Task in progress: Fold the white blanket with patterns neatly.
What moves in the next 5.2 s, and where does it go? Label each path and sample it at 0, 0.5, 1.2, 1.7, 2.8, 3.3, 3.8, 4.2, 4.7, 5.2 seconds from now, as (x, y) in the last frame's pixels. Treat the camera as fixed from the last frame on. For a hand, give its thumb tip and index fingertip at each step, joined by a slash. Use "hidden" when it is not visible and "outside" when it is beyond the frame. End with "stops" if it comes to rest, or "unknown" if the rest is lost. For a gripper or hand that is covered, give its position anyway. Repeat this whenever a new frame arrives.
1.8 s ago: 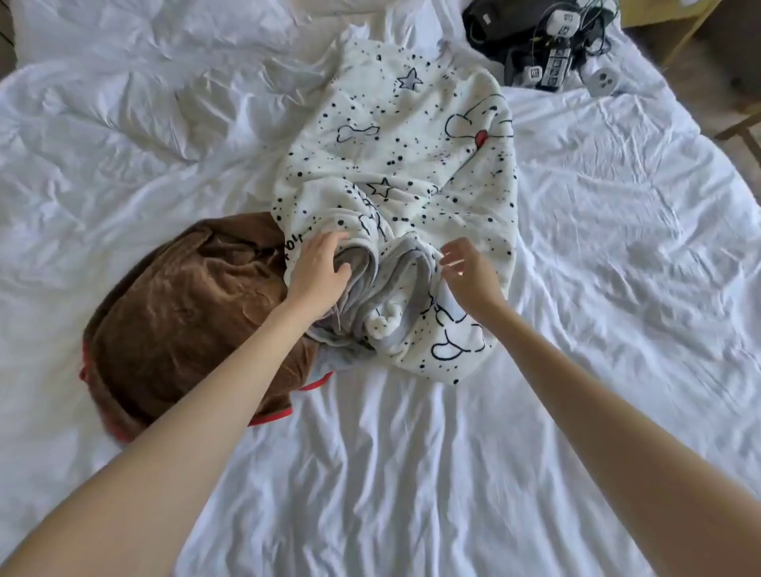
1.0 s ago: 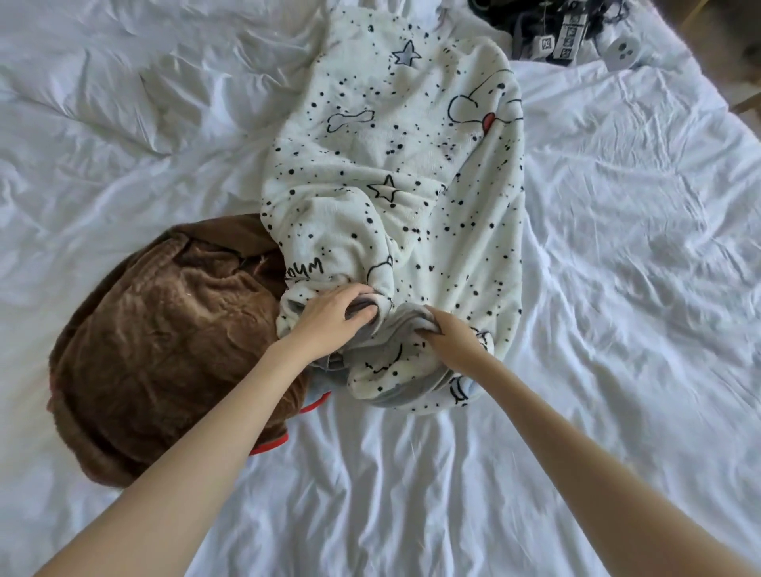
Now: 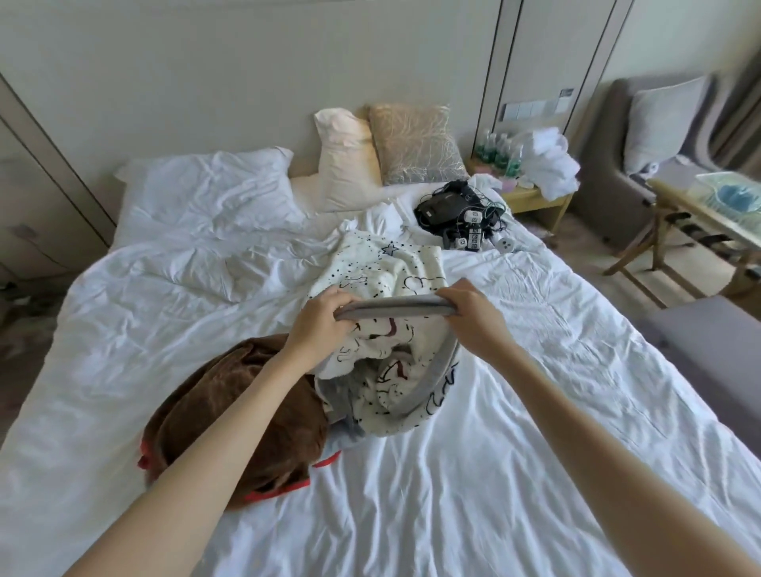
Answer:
white patterned blanket with gray trim: (386, 333) (383, 325) (375, 305) (365, 298) (353, 344) (369, 311) (395, 295) (389, 324) (384, 310) (391, 323)
left hand: (352, 321)/(360, 314) (332, 243)/(354, 236) (366, 239)/(384, 204) (300, 130)/(321, 147) (352, 244)/(340, 245) (341, 273)/(322, 275) (300, 250)/(301, 264) (358, 217)/(375, 215) (281, 272)/(279, 287) (320, 240)/(317, 251)
right hand: (450, 308)/(435, 313) (478, 307)/(470, 297) (447, 178)/(429, 183) (401, 269)/(412, 270) (366, 271)/(371, 219) (414, 208)/(412, 201) (497, 193)/(503, 197) (383, 253)/(385, 224) (483, 178)/(474, 160) (451, 250)/(467, 225)

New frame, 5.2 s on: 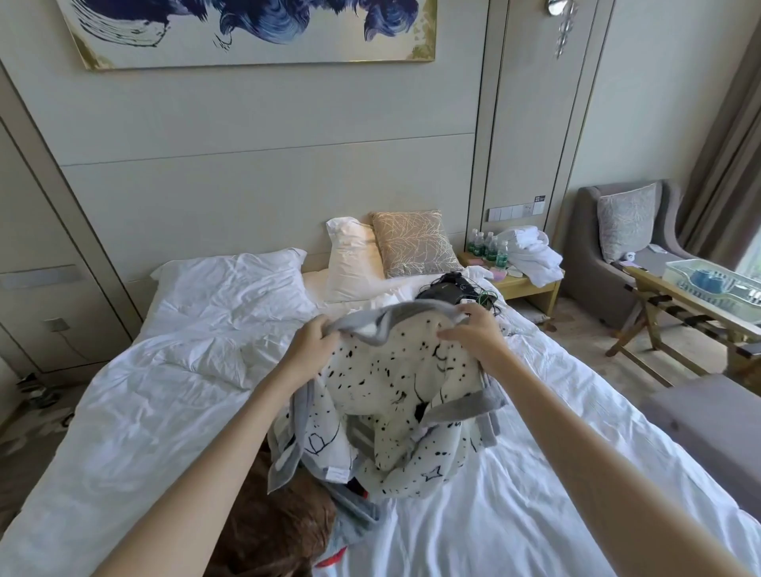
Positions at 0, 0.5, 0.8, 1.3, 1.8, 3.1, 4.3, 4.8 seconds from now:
white patterned blanket with gray trim: (390, 399) (386, 385) (405, 370) (408, 404) (408, 413) (408, 403) stops
left hand: (333, 331)/(331, 339) (333, 343)/(349, 334) (298, 372)/(295, 376) (338, 339)/(342, 332) (369, 316)/(373, 317) (352, 284)/(351, 302) (406, 306)/(399, 294) (380, 288)/(384, 285)
right hand: (436, 337)/(449, 316) (409, 304)/(412, 305) (447, 279)/(446, 276) (427, 331)/(437, 313) (392, 339)/(394, 340) (415, 318)/(410, 322) (413, 287)/(410, 297) (415, 296)/(409, 289)

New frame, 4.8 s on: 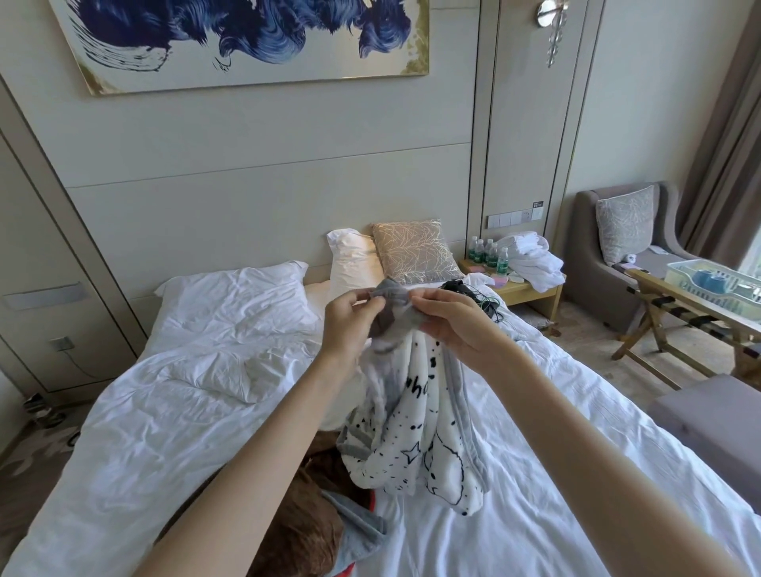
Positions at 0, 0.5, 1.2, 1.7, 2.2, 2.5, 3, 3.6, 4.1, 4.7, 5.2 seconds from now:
white patterned blanket with gray trim: (414, 410) (414, 405) (412, 417) (411, 424) (412, 429) (403, 409) (373, 396) (396, 422) (355, 408) (338, 445) (322, 503)
left hand: (380, 301)/(384, 297) (380, 301)/(389, 301) (400, 309)/(401, 300) (384, 312)/(388, 305) (403, 316)/(406, 309) (367, 293)/(374, 279) (246, 272)/(244, 270) (400, 375)/(384, 371) (275, 319)/(275, 336) (252, 376)/(248, 390) (264, 456)/(259, 459)
right hand: (415, 308)/(408, 301) (395, 309)/(426, 314) (409, 298)/(433, 300) (403, 331)/(404, 324) (399, 311)/(405, 299) (399, 380)/(408, 367) (449, 399)/(461, 394) (419, 338)/(407, 335) (442, 402)/(447, 399) (510, 414)/(489, 415) (511, 487)/(500, 483)

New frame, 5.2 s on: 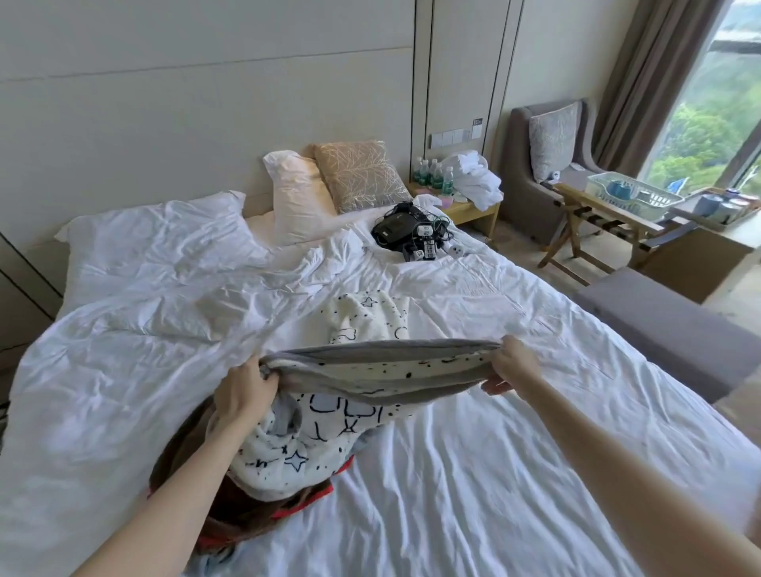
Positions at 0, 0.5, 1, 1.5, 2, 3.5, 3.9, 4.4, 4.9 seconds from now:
white patterned blanket with gray trim: (339, 399) (342, 229) (339, 230) (431, 511) outside (452, 468) (432, 455) (416, 453) (409, 347)
left hand: (269, 370)/(264, 374) (190, 86)/(202, 100) (198, 98)/(192, 110) outside outside (448, 478)/(442, 463) (369, 467)/(384, 464) (346, 438)/(355, 421) (326, 316)/(316, 306)
right hand: (505, 355)/(493, 355) (511, 32)/outside (691, 39)/(662, 32) (696, 503)/(659, 476) (685, 541)/outside (583, 480)/(565, 470) (601, 473)/(593, 462) (586, 472)/(567, 456) (707, 303)/(673, 291)

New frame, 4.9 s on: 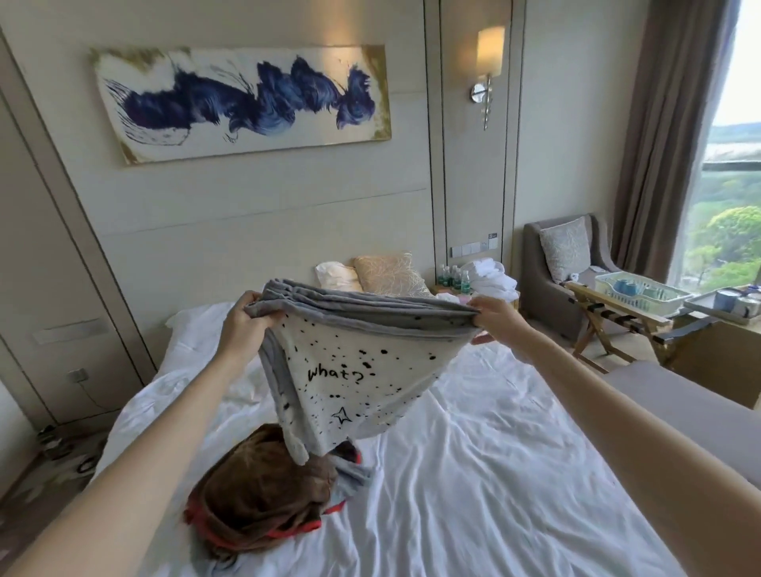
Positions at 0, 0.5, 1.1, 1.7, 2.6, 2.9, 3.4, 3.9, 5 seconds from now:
white patterned blanket with gray trim: (351, 363) (346, 283) (352, 310) (351, 245) (374, 406) (381, 460) (395, 532) (397, 544) (397, 544)
left hand: (280, 314)/(274, 306) outside (165, 36)/(178, 68) (244, 97)/(246, 114) (287, 398)/(288, 377) outside/(318, 563) outside outside (338, 424)/(337, 426)
right hand: (478, 323)/(461, 317) outside (559, 95)/(557, 86) (428, 110)/(419, 90) (463, 347)/(445, 330) (519, 502)/(493, 488) outside outside (399, 412)/(392, 411)

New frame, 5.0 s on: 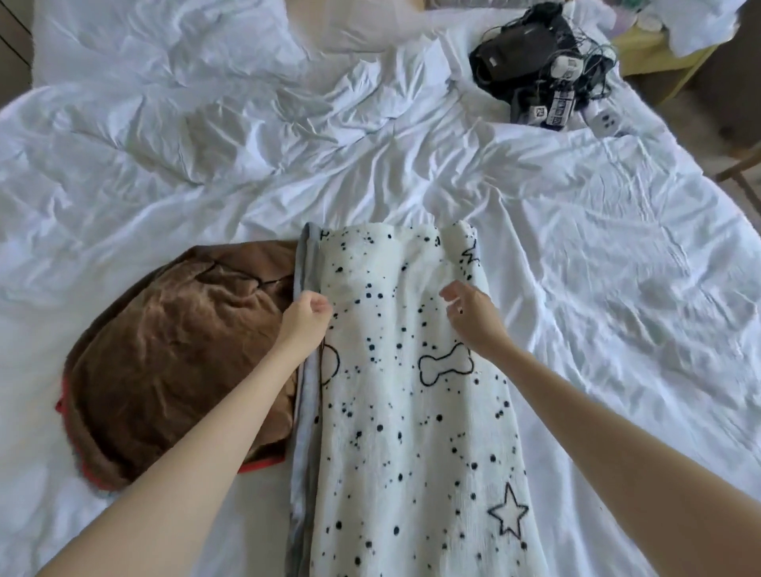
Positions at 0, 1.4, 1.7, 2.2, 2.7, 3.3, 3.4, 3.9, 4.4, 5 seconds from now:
white patterned blanket with gray trim: (404, 422) (397, 378) (397, 382) (399, 383) (410, 481) (410, 459) stops
left hand: (329, 302)/(327, 300) (331, 223)/(317, 222) (337, 244)/(318, 238) (323, 225)/(306, 216) (316, 427)/(319, 416) (311, 266)/(303, 251) (327, 281)/(309, 242) (358, 381)/(386, 374) (292, 412)/(329, 401) (364, 322)/(349, 330)
right hand: (460, 304)/(444, 293) (440, 225)/(444, 224) (437, 251)/(450, 244) (480, 237)/(479, 218) (510, 411)/(497, 391) (472, 291)/(473, 286) (472, 278)/(477, 265) (453, 438)/(442, 410) (504, 399)/(488, 390) (438, 333)/(447, 310)

